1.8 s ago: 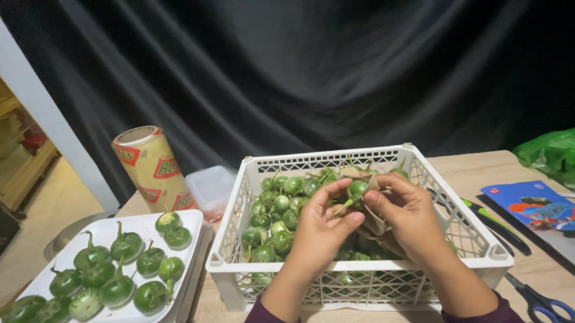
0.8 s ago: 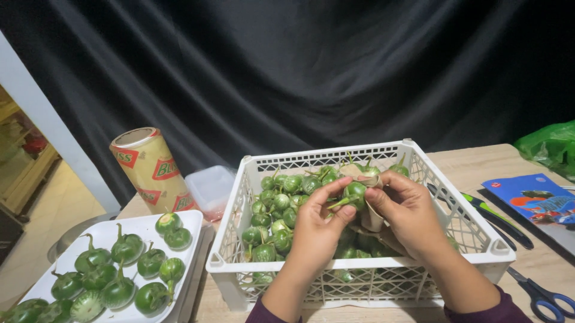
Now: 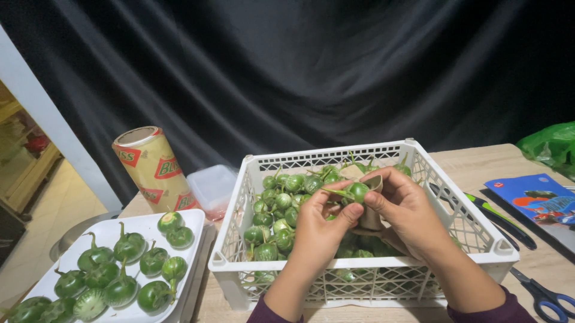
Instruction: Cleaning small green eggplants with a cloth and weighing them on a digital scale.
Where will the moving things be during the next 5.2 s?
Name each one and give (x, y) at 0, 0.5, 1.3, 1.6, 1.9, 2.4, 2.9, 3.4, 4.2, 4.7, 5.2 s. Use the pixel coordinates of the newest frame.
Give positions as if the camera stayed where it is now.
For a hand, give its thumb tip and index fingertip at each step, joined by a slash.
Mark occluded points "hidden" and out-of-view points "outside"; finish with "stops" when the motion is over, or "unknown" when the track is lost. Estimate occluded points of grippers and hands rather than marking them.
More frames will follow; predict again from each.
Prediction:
beige cloth: (373, 214) (377, 203) (362, 199) (376, 203) (368, 201) (369, 202) (375, 207) (374, 202) (373, 202) (373, 202) (379, 208)
left hand: (362, 206)/(353, 184) (369, 211)/(351, 191) (365, 208)/(350, 189) (366, 213)/(355, 184) (365, 208)/(350, 185) (360, 207)/(355, 181) (352, 200)/(343, 184) (368, 214)/(351, 183) (346, 194)/(346, 181) (360, 205)/(354, 179) (353, 204)/(357, 176)
right hand: (364, 196)/(364, 184) (373, 188)/(385, 174) (359, 198)/(352, 186) (373, 186)/(362, 189) (362, 198)/(351, 183) (361, 203)/(357, 182) (367, 197)/(372, 191) (363, 195)/(364, 184) (362, 197)/(367, 184) (363, 194)/(368, 190) (372, 189)/(378, 189)

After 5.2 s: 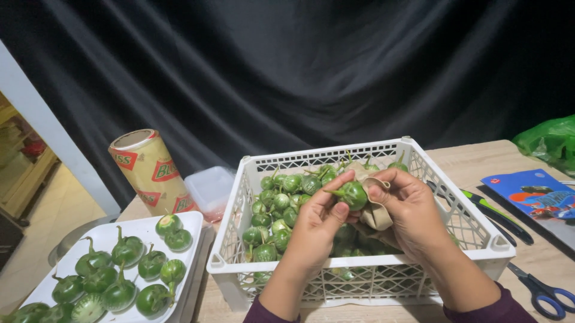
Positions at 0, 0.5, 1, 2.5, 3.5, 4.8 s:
beige cloth: (376, 206) (365, 200) (364, 202) (368, 206) (371, 207) (366, 207)
left hand: (350, 202)/(353, 174) (354, 201)/(344, 176) (358, 208)/(342, 181) (349, 199)/(349, 176) (354, 207)/(345, 179) (355, 206)/(343, 183)
right hand: (368, 187)/(374, 187) (356, 197)/(365, 189) (354, 199)/(359, 188) (361, 192)/(369, 189) (365, 189)/(372, 183) (361, 191)/(370, 191)

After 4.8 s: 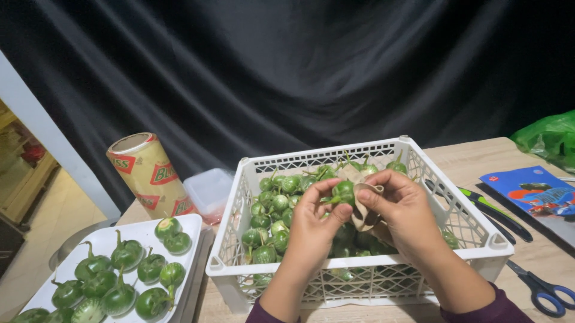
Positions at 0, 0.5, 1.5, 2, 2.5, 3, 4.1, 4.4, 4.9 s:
beige cloth: (365, 206) (365, 205) (365, 204) (375, 205) (382, 207) (370, 196) (396, 195) stops
small green eggplant: (344, 192) (345, 192) (342, 189) (352, 195) (361, 191) (289, 179) (126, 260) stops
left hand: (353, 205)/(341, 182) (351, 208)/(347, 180) (350, 199)/(337, 186) (349, 204)/(350, 180) (355, 205)/(350, 179) (293, 200)/(279, 175) (256, 210)/(261, 209) (317, 191)/(304, 177) (322, 195)/(307, 187)
right hand: (359, 190)/(368, 190) (355, 193)/(360, 186) (353, 195)/(360, 188) (365, 184)/(372, 186) (376, 183)/(380, 174) (376, 182)/(381, 177) (425, 190)/(427, 168) (419, 177)/(421, 165) (426, 173)/(419, 166)

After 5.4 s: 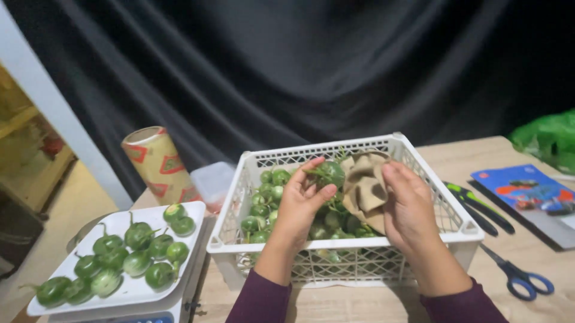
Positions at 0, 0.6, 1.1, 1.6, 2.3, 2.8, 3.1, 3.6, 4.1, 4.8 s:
beige cloth: (367, 187) (356, 194) (354, 186) (358, 191) (350, 191) (359, 183) (360, 183) (361, 183) (363, 182) (350, 190)
small dark green eggplant: (330, 174) (338, 183) (340, 178) (340, 183) (332, 178) (337, 178) (334, 179) (326, 187) (337, 173) (333, 183)
left hand: (335, 187)/(321, 160) (349, 197)/(335, 166) (346, 191)/(334, 166) (347, 193)/(335, 163) (341, 192)/(334, 166) (335, 188)/(335, 169) (330, 188)/(336, 181) (316, 197)/(329, 180) (335, 184)/(336, 161) (342, 198)/(328, 169)
right hand: (387, 166)/(383, 166) (352, 170)/(346, 171) (340, 175)/(342, 168) (349, 177)/(353, 178) (349, 182)/(355, 171) (360, 177)/(362, 164) unknown

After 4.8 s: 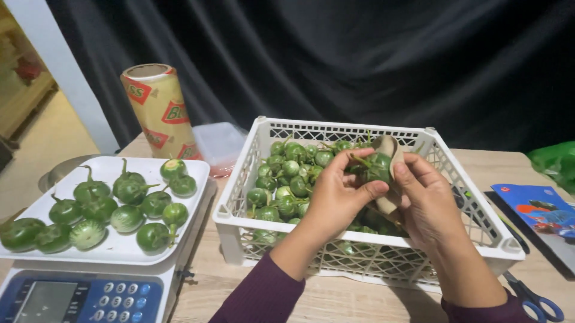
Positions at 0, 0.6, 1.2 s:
right hand: (397, 165)/(391, 159) (410, 156)/(404, 164) (389, 167)/(396, 156)

